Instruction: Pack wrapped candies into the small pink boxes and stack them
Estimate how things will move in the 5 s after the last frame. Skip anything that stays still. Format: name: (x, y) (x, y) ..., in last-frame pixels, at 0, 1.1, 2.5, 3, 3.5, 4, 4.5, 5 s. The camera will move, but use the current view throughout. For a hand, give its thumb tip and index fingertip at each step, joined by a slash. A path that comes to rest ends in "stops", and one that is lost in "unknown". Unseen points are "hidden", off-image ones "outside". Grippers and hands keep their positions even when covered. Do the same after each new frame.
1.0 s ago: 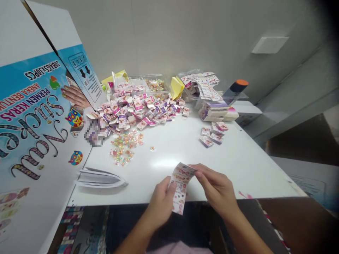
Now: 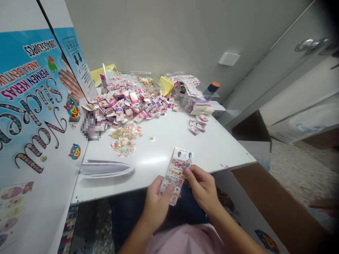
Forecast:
nail sticker sheet: (176, 176) (177, 178) (166, 145) (168, 143) stops
left hand: (174, 184)/(175, 183) (179, 171)/(180, 169) unknown
right hand: (185, 169)/(182, 177) (186, 179)/(179, 164) (169, 138)/(169, 146) unknown

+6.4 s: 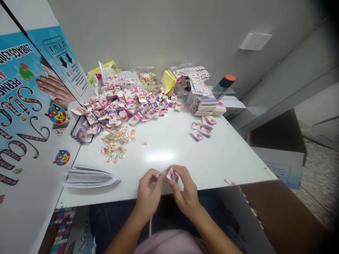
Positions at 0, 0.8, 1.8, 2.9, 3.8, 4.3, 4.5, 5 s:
nail sticker sheet: (169, 176) (168, 173) (182, 162) (185, 172) hidden hidden hidden hidden
small pink box: hidden hidden hidden (173, 184) (165, 193) (161, 192) (161, 189) (165, 184)
left hand: (163, 176)/(163, 180) (170, 175)/(167, 165) (168, 153)/(164, 155) (182, 180)/(178, 181) (177, 202)/(176, 197) (160, 177)/(164, 186) (158, 178)/(162, 179) (161, 177)/(169, 182)
right hand: (173, 175)/(171, 166) (174, 176)/(169, 171) (182, 162)/(181, 167) (190, 168)/(186, 170) (170, 197)/(162, 196) (164, 193)/(157, 178) (166, 193)/(162, 175) (173, 188)/(165, 180)

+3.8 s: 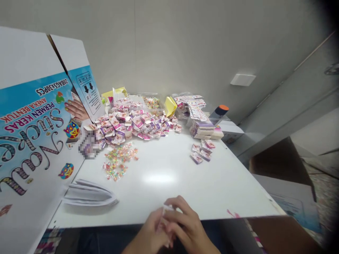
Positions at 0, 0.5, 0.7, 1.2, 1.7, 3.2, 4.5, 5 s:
small pink box: (165, 217) (160, 216) (161, 213) (164, 208) (167, 211) (171, 217) (169, 215) (177, 195)
left hand: (177, 229)/(176, 224) (160, 199)/(164, 210) (158, 200)/(162, 203) (161, 199)/(169, 206) (166, 202)/(179, 207) (173, 205)/(173, 210) (170, 211)/(175, 202) (170, 212)/(166, 193)
right hand: (169, 222)/(162, 221) (164, 219)/(157, 200) (166, 218)/(163, 197) (173, 213)/(165, 202) (169, 201)/(163, 210) (177, 220)/(170, 208) (178, 218)/(179, 204) (184, 193)/(184, 190)

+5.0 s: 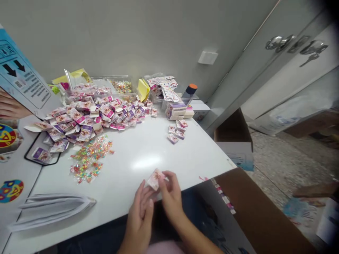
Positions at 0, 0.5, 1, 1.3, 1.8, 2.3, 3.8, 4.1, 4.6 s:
small pink box: (155, 180) (180, 147) stops
nail sticker sheet: hidden hidden hidden (107, 202) (136, 198) (161, 184) (143, 198) (135, 197) (125, 157)
left hand: (148, 199)/(144, 182) (133, 220)/(138, 211) (99, 253)/(105, 239) (104, 221)/(85, 215) (132, 180)/(139, 181) (151, 197)/(153, 205) (134, 181)/(137, 187) (129, 192)/(130, 199) (95, 182)/(99, 173)
right hand: (161, 177)/(161, 173) (165, 170)/(163, 169) (93, 209)/(90, 210) (129, 194)/(124, 196) (147, 214)/(129, 211) (179, 169)/(178, 168) (146, 210)/(146, 189) (134, 200)/(132, 193) (127, 163)/(119, 165)

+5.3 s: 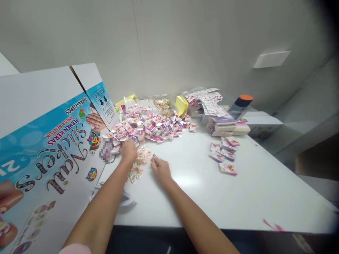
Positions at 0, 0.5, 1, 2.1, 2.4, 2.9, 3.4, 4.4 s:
nail sticker sheet: (154, 157) (167, 153) (182, 153) hidden hidden hidden hidden hidden
small pink box: hidden (151, 157) (178, 165) (177, 157) (174, 158) (175, 159) (175, 160) (170, 166)
left hand: (135, 146)/(133, 143) (152, 148)/(152, 153) (181, 162)/(181, 162) (183, 161)/(181, 159) (180, 159)/(177, 158) (181, 162)/(181, 160) (172, 156)/(181, 158) (170, 158)/(173, 162)
right hand: (154, 162)/(150, 162) (167, 152)/(165, 152) (181, 152)/(180, 151) (178, 156)/(177, 150) (177, 156)/(173, 152) (177, 158)/(176, 159) (174, 159)/(173, 161) (170, 161)/(168, 162)

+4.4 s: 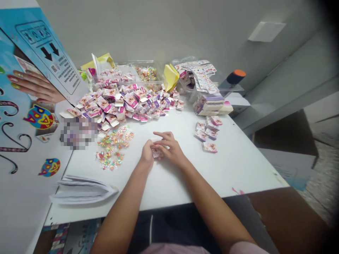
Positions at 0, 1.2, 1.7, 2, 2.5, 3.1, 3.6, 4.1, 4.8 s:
small pink box: (156, 151) (195, 148) (211, 145) stops
nail sticker sheet: hidden hidden hidden hidden hidden hidden (130, 191) (177, 191) (189, 202)
left hand: (157, 141)/(160, 145) (172, 148)/(167, 142) (185, 235)/(190, 225) (102, 219)/(104, 207) (110, 215)/(112, 200) (113, 210)/(114, 198) (126, 206)/(116, 199) (179, 198)/(174, 188) (185, 185)/(188, 191)
right hand: (157, 145)/(154, 147) (201, 145)/(200, 145) (169, 178)/(167, 173) (120, 194)/(121, 196) (119, 196)/(118, 194) (113, 199)/(111, 190) (152, 188)/(143, 188) (192, 190)/(184, 182) (192, 211)/(192, 195)

